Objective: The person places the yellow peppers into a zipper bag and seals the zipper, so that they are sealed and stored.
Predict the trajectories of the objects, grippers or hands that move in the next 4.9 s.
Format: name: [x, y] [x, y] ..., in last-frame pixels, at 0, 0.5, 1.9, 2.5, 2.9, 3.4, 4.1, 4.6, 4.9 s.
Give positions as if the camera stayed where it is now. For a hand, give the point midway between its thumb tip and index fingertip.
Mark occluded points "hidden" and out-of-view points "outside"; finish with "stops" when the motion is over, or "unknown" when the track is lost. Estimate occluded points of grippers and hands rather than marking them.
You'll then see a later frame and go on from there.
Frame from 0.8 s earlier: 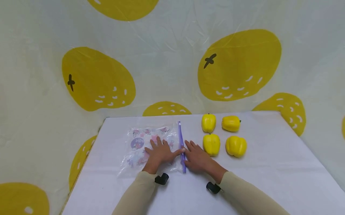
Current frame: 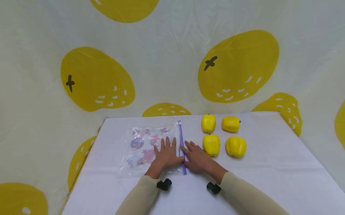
left hand: [183, 148] [182, 147] [171, 142] [170, 141] stops

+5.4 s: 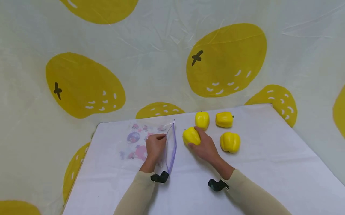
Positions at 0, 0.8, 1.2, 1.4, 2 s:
yellow bell pepper: [191, 137] [180, 139] [176, 138] [174, 137] [172, 136]
right hand: [197, 136] [184, 137] [180, 137] [177, 136] [175, 137]

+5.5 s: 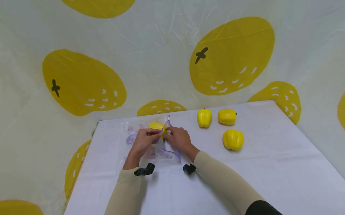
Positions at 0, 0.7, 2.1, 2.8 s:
yellow bell pepper: [233, 140] [233, 140] [233, 140] [206, 134]
right hand: [168, 133] [172, 130] [239, 140] [212, 134]

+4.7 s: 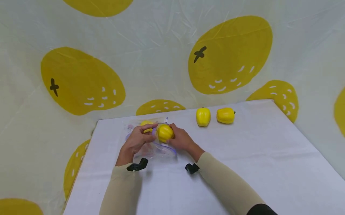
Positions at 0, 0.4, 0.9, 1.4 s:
yellow bell pepper: [165, 133] [164, 132] [162, 131] [158, 131]

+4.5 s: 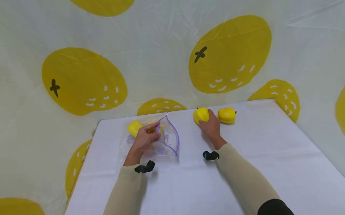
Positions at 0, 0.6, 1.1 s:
yellow bell pepper: [202, 116] [192, 121] [184, 126]
right hand: [209, 115] [199, 119] [190, 124]

